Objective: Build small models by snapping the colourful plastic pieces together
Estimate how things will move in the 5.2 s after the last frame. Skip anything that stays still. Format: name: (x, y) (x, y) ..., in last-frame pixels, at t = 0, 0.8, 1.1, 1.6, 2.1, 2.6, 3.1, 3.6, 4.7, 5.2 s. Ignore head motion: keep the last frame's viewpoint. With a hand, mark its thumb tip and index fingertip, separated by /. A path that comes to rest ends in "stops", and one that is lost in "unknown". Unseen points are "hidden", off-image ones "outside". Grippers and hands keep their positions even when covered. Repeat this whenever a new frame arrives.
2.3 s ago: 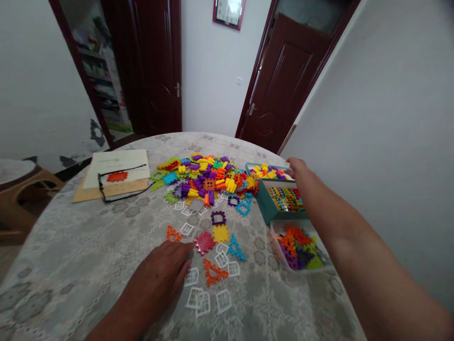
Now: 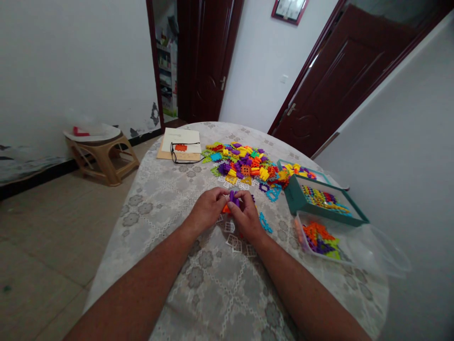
purple building block: (235, 199) (242, 198) (234, 198) (234, 201) (234, 199) (252, 186) (316, 159) hidden hidden hidden
orange building block: (226, 207) (230, 199) (226, 199) (224, 207) (223, 199) (242, 191) (311, 165) hidden (313, 174) (313, 174)
left hand: (229, 199)/(232, 197) (232, 199)/(229, 199) (227, 197)/(228, 193) (233, 201)/(230, 206) (231, 198)/(232, 198) (232, 204)/(237, 188) (229, 202)/(232, 197) stops
right hand: (230, 204)/(235, 199) (244, 194)/(244, 187) (231, 202)/(232, 192) (234, 211)/(228, 190) (233, 199)/(229, 190) (244, 185)/(243, 185) (307, 157)/(308, 157) unknown

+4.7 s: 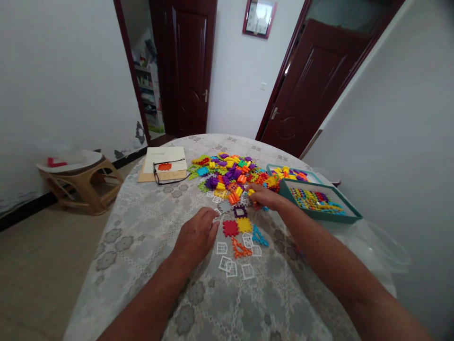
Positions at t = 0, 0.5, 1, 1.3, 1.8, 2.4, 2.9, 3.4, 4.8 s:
yellow building block: hidden hidden (247, 187) (275, 180) (308, 166) hidden hidden hidden hidden
orange building block: (233, 199) (233, 199) (233, 199) (233, 199) (233, 199) (233, 199) (233, 199) (233, 201) (238, 229)
left hand: (216, 222)/(220, 219) (215, 222)/(220, 219) (213, 223)/(218, 223) (214, 225)/(219, 224) (216, 226)/(217, 223) (217, 226)/(217, 222) (220, 243)/(222, 222) (220, 243)/(222, 225) (228, 235)/(230, 224)
right hand: (249, 200)/(245, 192) (244, 194)/(238, 185) (246, 191)/(245, 186) (266, 175)/(268, 176) (303, 158)/(302, 161) (311, 163)/(314, 163) (273, 181)/(270, 177) (233, 206)/(236, 200) (238, 239)/(234, 221)

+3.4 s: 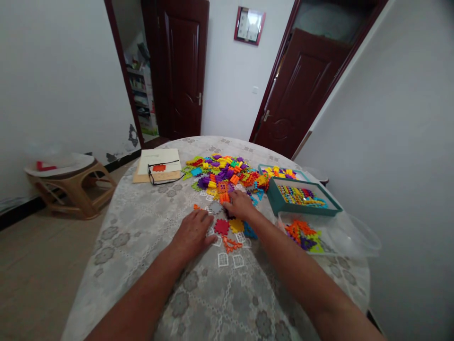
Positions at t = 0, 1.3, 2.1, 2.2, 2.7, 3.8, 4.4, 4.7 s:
orange building block: (224, 198) (227, 222) hidden hidden hidden hidden hidden hidden
yellow square tile: (236, 225) (236, 225) (236, 225) (236, 225) hidden (245, 216) (228, 220) (209, 223)
red square tile: (222, 226) (222, 226) (229, 252) (228, 255) (228, 228) (218, 219) stops
purple square frame: (231, 208) (231, 208) (231, 208) (231, 208) (246, 237) (227, 214) hidden hidden
orange triangle piece: (231, 244) (231, 244) (232, 265) (232, 266) (231, 247) (222, 236) (216, 236) (216, 236)
left hand: (213, 237)/(215, 220) (220, 229)/(221, 219) (231, 289)/(241, 241) (231, 295)/(240, 243) (223, 241)/(228, 227) (220, 266)/(227, 231) (217, 221)/(220, 208) (201, 223)/(207, 218)
right hand: (225, 203)/(229, 198) (229, 232)/(226, 216) (285, 170)/(286, 164) (276, 188)/(273, 180) (247, 253)/(249, 231) (245, 209)/(237, 208) (230, 217)/(229, 212) (225, 224)/(223, 219)

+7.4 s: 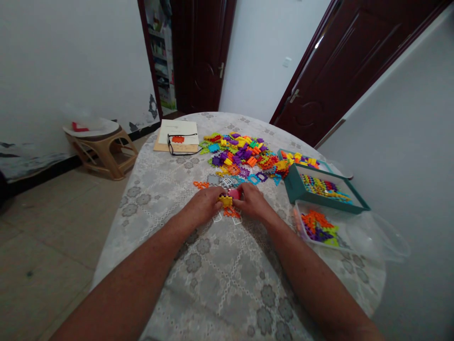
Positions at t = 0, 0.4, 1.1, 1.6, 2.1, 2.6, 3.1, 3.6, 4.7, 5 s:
yellow square tile: (226, 201) (227, 202) (202, 171) (197, 169) (198, 172) (197, 168) (211, 188) (210, 194) (214, 196) (212, 198)
red square tile: (233, 194) (228, 192) (197, 168) (192, 165) (191, 166) (190, 167) (216, 185) (214, 190) (213, 189) (210, 192)
orange triangle piece: (231, 213) (231, 213) (230, 206) (223, 196) (208, 188) (203, 189) (305, 199) hidden hidden hidden
orange triangle piece: (201, 186) (201, 186) (201, 186) (201, 186) (200, 190) (200, 189) (304, 202) hidden hidden hidden
left hand: (220, 205)/(227, 198) (220, 204)/(228, 190) (202, 176)/(198, 174) (196, 173)/(195, 172) (198, 177)/(198, 177) (197, 173)/(195, 172) (211, 192)/(209, 190) (207, 196)/(209, 194) (209, 196)/(214, 186) (208, 197)/(215, 187)
right hand: (234, 201)/(237, 194) (237, 196)/(236, 195) (228, 214)/(226, 201) (220, 201)/(216, 189) (207, 194)/(206, 186) (206, 193)/(206, 186) (297, 200)/(299, 204) (300, 204)/(297, 202) (225, 189)/(221, 183) (220, 192)/(213, 190)

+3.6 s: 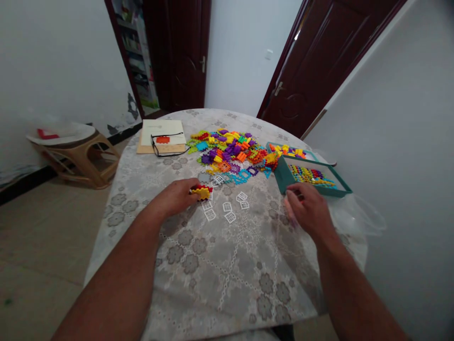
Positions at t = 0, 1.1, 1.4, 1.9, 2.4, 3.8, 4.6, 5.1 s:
grey square tile: (204, 177) (204, 181) (201, 186) (201, 187) (200, 186) (201, 188) (202, 188) hidden
orange lattice square: hidden hidden hidden (213, 169) (213, 169) (213, 169) (223, 167) (218, 170)
left hand: (199, 196)/(201, 194) (201, 196)/(205, 185) (199, 196)/(206, 186) (196, 197)/(202, 191) (196, 196)/(201, 184) (195, 195)/(201, 179) (195, 195)/(202, 185) (195, 195)/(203, 187)
right hand: (289, 194)/(287, 192) (216, 187)/(212, 182) (211, 190)/(205, 189) (209, 180)/(203, 173) (206, 184)/(199, 173) (211, 190)/(201, 189) (226, 170)/(229, 166) (225, 169)/(226, 169)

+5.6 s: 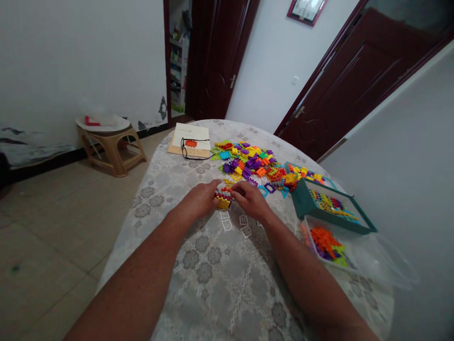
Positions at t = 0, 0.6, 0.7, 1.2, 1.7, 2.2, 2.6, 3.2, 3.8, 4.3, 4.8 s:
yellow square tile: (223, 204) (227, 198) (231, 198) (341, 188) (360, 215) (366, 219) stops
red square tile: (221, 198) (222, 195) (226, 194) (343, 186) hidden hidden hidden hidden hidden hidden hidden
white window piece: (246, 231) (246, 231) (246, 231) (246, 231) (246, 231) (246, 231) (246, 220) (245, 211) stops
white window piece: (227, 225) (227, 225) (227, 225) (227, 225) (227, 225) (227, 225) (229, 222) (235, 219) stops
left hand: (216, 200)/(222, 183) (225, 199)/(223, 183) (228, 200)/(226, 183) (229, 198)/(227, 190) (228, 199)/(227, 193) (228, 207)/(229, 196) (224, 223)/(231, 206) (226, 214)/(225, 207) (233, 222)/(238, 214) stops
right hand: (232, 192)/(231, 192) (223, 201)/(223, 194) (227, 201)/(228, 194) (336, 193)/(339, 188) (364, 213)/(368, 212) (317, 205)/(315, 198) (250, 226)/(253, 207) (262, 219)/(265, 218) (256, 214)/(256, 207) (256, 214)/(259, 212) (256, 216)/(258, 214)

